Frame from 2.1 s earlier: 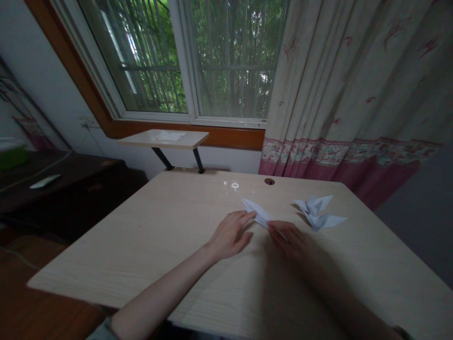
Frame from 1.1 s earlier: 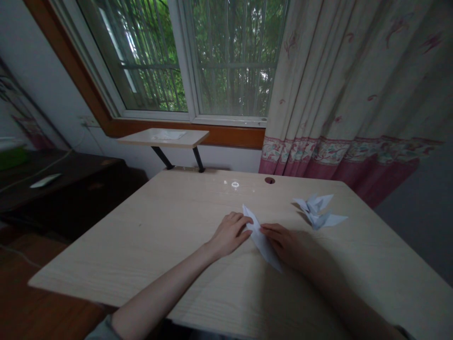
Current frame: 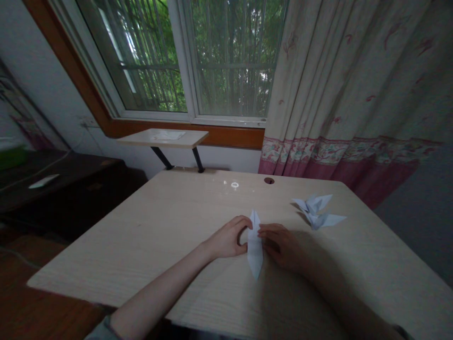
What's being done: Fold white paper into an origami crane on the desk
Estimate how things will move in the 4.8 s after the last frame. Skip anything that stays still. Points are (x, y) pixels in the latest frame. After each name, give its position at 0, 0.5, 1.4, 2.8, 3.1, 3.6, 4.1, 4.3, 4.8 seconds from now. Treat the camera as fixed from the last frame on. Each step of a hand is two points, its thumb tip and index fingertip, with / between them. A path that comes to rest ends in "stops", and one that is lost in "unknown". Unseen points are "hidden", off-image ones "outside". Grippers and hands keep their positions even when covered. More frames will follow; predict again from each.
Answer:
white origami paper: (255, 244) (255, 233) (255, 230) (258, 225) (260, 224) (260, 225) (261, 223) (261, 226) (258, 229)
left hand: (247, 246)/(255, 232) (247, 247)/(256, 236) (247, 236)/(258, 221) (254, 237)/(254, 231) (256, 239)/(259, 230) (256, 242)/(258, 235) (253, 237)/(256, 234) (255, 237)/(251, 227) (259, 244)/(249, 236)
right hand: (268, 244)/(257, 236) (270, 247)/(259, 238) (268, 237)/(257, 222) (268, 228)/(262, 231) (265, 233)/(259, 226) (262, 238)/(261, 235) (265, 239)/(262, 237) (266, 236)/(263, 236) (267, 238)/(259, 232)

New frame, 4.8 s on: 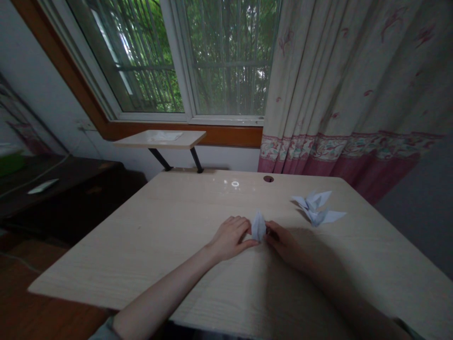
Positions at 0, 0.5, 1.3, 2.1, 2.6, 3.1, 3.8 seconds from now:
left hand: (260, 242)/(249, 235) (256, 236)/(250, 239) (260, 242)/(252, 240) (253, 232)/(253, 232) (254, 234)/(253, 230) (252, 230)/(253, 227) (256, 234)/(258, 233)
right hand: (267, 236)/(260, 230) (268, 235)/(258, 223) (267, 238)/(261, 239) (265, 239)/(260, 237) (266, 238)/(260, 235) (263, 238)/(259, 227) (261, 244)/(257, 233)

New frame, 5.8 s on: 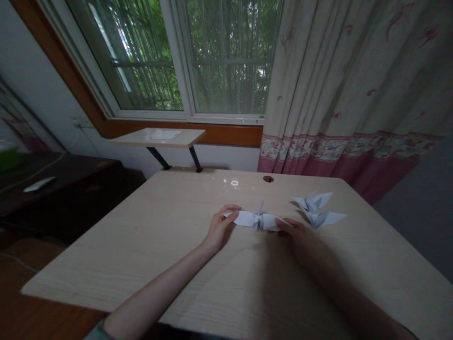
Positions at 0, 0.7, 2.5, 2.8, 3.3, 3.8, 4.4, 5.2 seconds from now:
white origami paper: (258, 221) (261, 220) (270, 248) (269, 254) (272, 252) (273, 253) (316, 234) (311, 229)
left hand: (238, 213)/(241, 214) (243, 215)/(245, 222) (269, 231)/(266, 238) (262, 234)/(262, 236) (267, 245)/(269, 246) (264, 240)/(269, 239) (299, 238)/(303, 236) (291, 234)/(297, 220)

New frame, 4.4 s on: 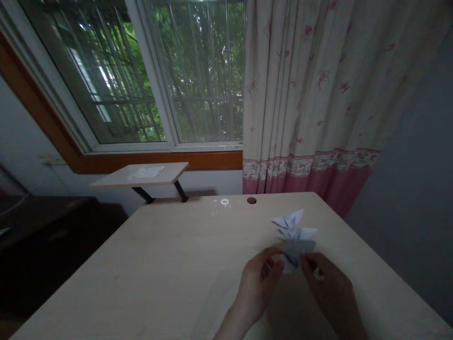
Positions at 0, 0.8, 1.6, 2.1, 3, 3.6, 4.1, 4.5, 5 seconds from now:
white origami paper: (293, 254) (292, 247) (299, 249) (299, 249) (299, 249) (297, 247) (303, 310) outside outside
left hand: (279, 260)/(283, 258) (277, 255)/(281, 239) (223, 283)/(227, 262) (235, 299)/(233, 270) (232, 298)/(232, 272) unknown
right hand: (302, 260)/(302, 265) (300, 250)/(298, 252) (273, 293)/(268, 271) (258, 301)/(256, 272) (258, 301)/(255, 274) (288, 246)/(301, 241) (319, 294)/(312, 268) outside/(300, 316) outside/(312, 329)

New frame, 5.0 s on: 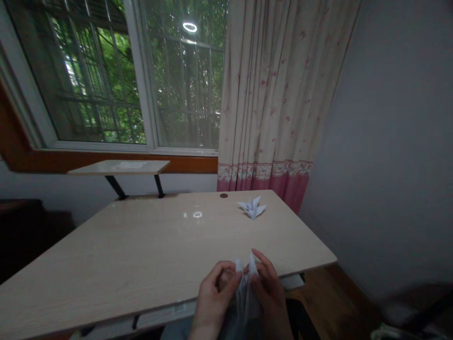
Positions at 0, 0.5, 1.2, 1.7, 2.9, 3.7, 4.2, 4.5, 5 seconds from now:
white origami paper: (245, 281) (241, 265) (242, 271) (233, 276) (231, 251) (216, 263) (219, 260) (221, 266) (224, 279)
left hand: (240, 271)/(236, 281) (232, 277)/(234, 268) (240, 297)/(239, 287) (228, 287)/(225, 290) (200, 269)/(230, 291) (211, 264)/(213, 265) (214, 265)/(218, 267) (212, 272)/(219, 271) (218, 270)/(220, 275)

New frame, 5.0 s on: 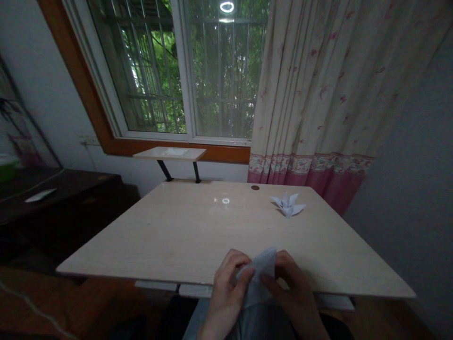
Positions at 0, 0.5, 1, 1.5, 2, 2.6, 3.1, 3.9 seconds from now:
white origami paper: (260, 277) (263, 296) (261, 287) (260, 285) (248, 268) (256, 271) (259, 277) (265, 254)
left hand: (252, 265)/(253, 270) (261, 279)/(258, 283) (259, 269)/(254, 260) (250, 267)/(250, 272) (239, 245)/(236, 251) (247, 249)/(249, 253) (248, 254)/(248, 264) unknown
right hand: (264, 274)/(265, 275) (267, 284)/(266, 282) (270, 263)/(267, 250) (280, 261)/(266, 253) (278, 265)/(266, 280) (268, 262)/(261, 258) (269, 264)/(263, 266) (228, 261)/(229, 229)

